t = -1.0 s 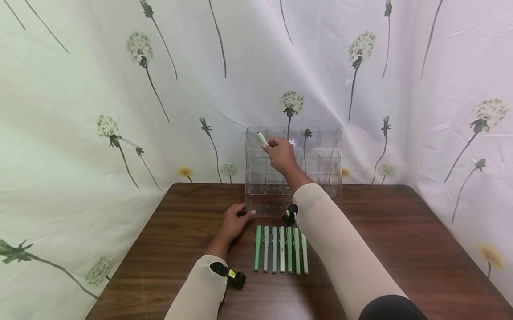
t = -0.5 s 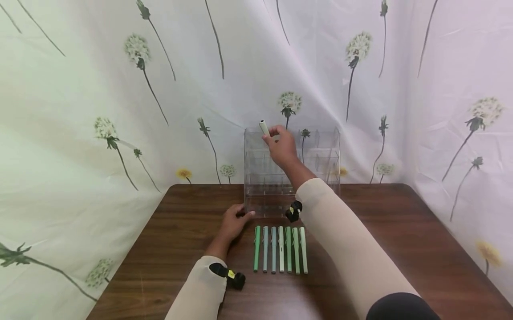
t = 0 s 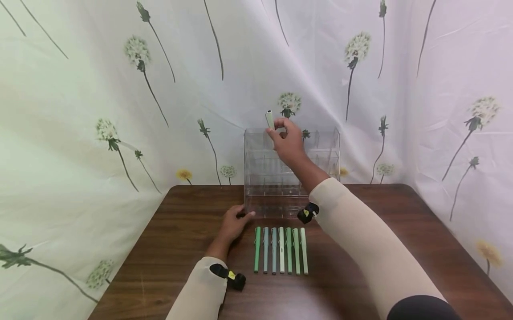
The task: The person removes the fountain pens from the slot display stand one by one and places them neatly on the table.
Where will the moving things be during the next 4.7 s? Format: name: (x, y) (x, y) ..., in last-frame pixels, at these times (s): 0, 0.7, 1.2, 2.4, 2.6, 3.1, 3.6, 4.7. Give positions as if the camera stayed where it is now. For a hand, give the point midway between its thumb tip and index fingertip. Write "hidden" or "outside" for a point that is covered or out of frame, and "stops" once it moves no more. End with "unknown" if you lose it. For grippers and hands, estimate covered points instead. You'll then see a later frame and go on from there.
pale green fountain pen: (273, 134) (287, 161) (298, 188) (318, 230) (316, 235) (315, 242) (315, 245) (314, 250)
right hand: (258, 128) (277, 147) (284, 167) (304, 213) (303, 219) (301, 226) (301, 230) (300, 235)

